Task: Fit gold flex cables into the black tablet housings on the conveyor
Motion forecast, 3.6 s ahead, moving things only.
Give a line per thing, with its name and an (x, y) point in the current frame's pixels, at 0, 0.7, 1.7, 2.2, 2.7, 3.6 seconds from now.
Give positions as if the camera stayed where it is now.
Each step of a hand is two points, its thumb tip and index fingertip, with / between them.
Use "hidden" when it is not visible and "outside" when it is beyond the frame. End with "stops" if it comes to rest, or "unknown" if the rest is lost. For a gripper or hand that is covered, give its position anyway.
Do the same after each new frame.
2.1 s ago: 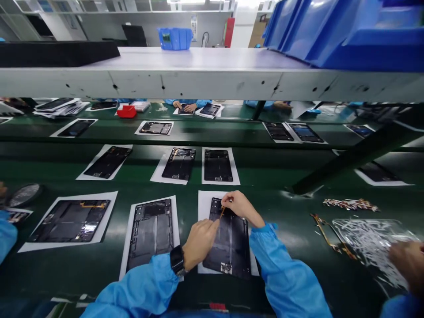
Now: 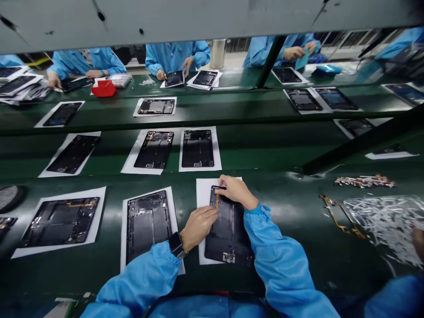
gold flex cable: (217, 202) (218, 201) (220, 212) (209, 205) (202, 202) (201, 202)
left hand: (215, 218)/(219, 216) (216, 220)/(220, 217) (205, 223)/(211, 215) (208, 236)/(214, 227) stops
right hand: (216, 192)/(220, 185) (216, 192)/(220, 186) (225, 217)/(223, 216) (219, 217)/(216, 218) (214, 217)/(211, 216) (211, 218)/(210, 218)

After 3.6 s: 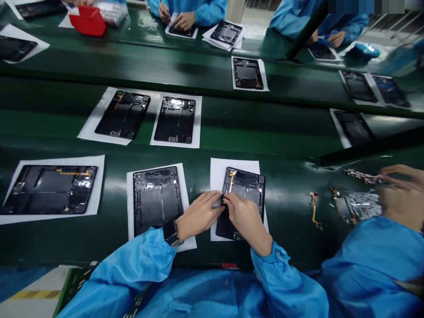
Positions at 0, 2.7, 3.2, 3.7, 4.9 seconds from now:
black tablet housing on white sheet: (175, 119) (152, 119) (162, 116) (177, 113) (253, 214)
gold flex cable: (231, 184) (187, 104) stops
gold flex cable: (315, 210) (291, 186) (291, 187) (286, 193) (282, 243)
left hand: (220, 214)/(225, 208) (152, 98)/(142, 92) unknown
right hand: (227, 199)/(224, 200) (309, 191)/(309, 188) (309, 189)/(301, 189) (306, 191)/(300, 191) (285, 225)/(279, 225)

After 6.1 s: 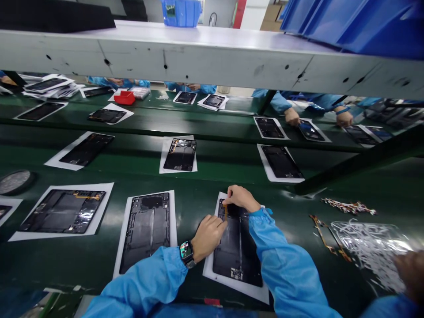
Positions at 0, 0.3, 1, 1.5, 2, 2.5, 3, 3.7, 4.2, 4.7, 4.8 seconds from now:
left hand: (223, 228)/(226, 227) (223, 228)/(225, 227) (225, 230)/(227, 229) (225, 230)/(227, 228) (225, 238)/(227, 229) (222, 240)/(227, 232) (218, 250)/(224, 239) stops
right hand: (224, 204)/(229, 200) (224, 206)/(228, 200) (226, 205)/(230, 200) (226, 204)/(231, 200) (236, 204)/(230, 202) (242, 228)/(241, 230) (229, 233)/(225, 233) (225, 232)/(223, 232) (220, 231)/(219, 233) stops

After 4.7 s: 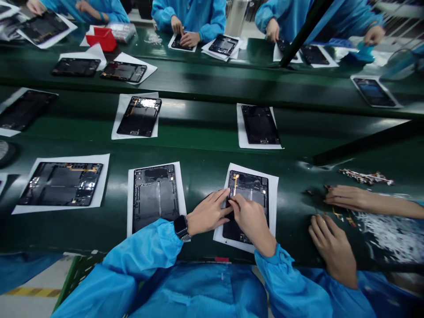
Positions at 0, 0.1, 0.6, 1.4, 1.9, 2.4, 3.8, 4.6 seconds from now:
black tablet housing on white sheet: (246, 208) (246, 208) (250, 209) (243, 198) (194, 119) (138, 114) stops
black tablet housing on white sheet: (260, 125) (260, 125) (260, 125) (260, 125) (260, 125) (252, 117) (245, 215) (245, 215)
gold flex cable: (235, 186) (236, 186) (124, 109) stops
gold flex cable: hidden hidden (336, 206) (312, 197) (307, 189) (349, 206) (301, 235) (247, 188)
left hand: (229, 220)/(234, 207) (230, 221)/(232, 208) (239, 177)/(241, 169) (230, 156)/(227, 158) (206, 97)/(201, 95) (247, 146)/(245, 140) (276, 251)/(273, 224) (246, 210)/(237, 195)
right hand: (233, 201)/(232, 202) (231, 201)/(229, 201) (284, 184)/(277, 189) (306, 190)/(305, 188) (305, 189)/(298, 186) (344, 195)/(335, 193) (296, 218)/(292, 219) (249, 181)/(245, 181)

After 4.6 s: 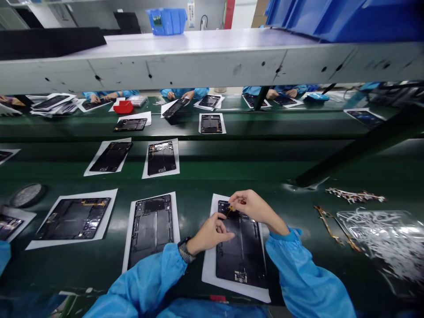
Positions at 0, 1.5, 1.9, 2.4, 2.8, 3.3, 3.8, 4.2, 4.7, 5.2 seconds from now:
gold flex cable: (230, 212) (221, 210) (224, 216) (223, 217) (224, 215) (225, 215) (225, 214) stops
left hand: (235, 235)/(227, 221) (213, 225)/(215, 227) (223, 228)/(223, 229) (221, 232)/(225, 229) (225, 232)/(226, 229) (225, 233)/(226, 232) (226, 234)/(227, 232) (226, 234)/(226, 233) (226, 235)/(227, 234) (224, 233)/(228, 225)
right hand: (233, 206)/(230, 206) (225, 205)/(227, 200) (224, 208)/(227, 199) (224, 205)/(227, 200) (225, 205)/(230, 202) (225, 206)/(230, 200) (225, 206)/(230, 200) (225, 207)/(230, 200) (225, 206)/(230, 200) (239, 204)/(232, 205)

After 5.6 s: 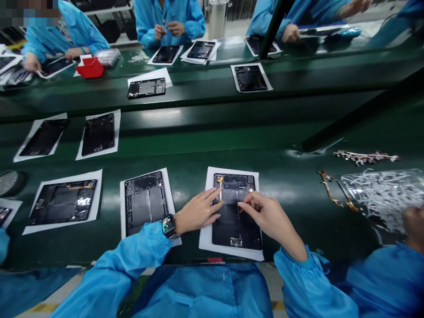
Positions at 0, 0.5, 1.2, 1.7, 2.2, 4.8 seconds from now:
gold flex cable: (221, 189) (216, 189) (207, 190) (210, 190) (213, 191) (174, 118)
gold flex cable: (329, 189) (329, 189) (329, 189) (329, 189) (329, 189) (305, 186)
left hand: (219, 216)/(223, 204) (214, 225)/(221, 211) (213, 225)/(219, 212) (213, 226)/(220, 211) (214, 226)/(220, 212) (309, 164)/(313, 160)
right hand: (241, 203)/(244, 207) (226, 207)/(222, 208) (221, 210)/(217, 207) (224, 208)/(217, 206) (222, 210)/(215, 208) (370, 219)/(347, 203)

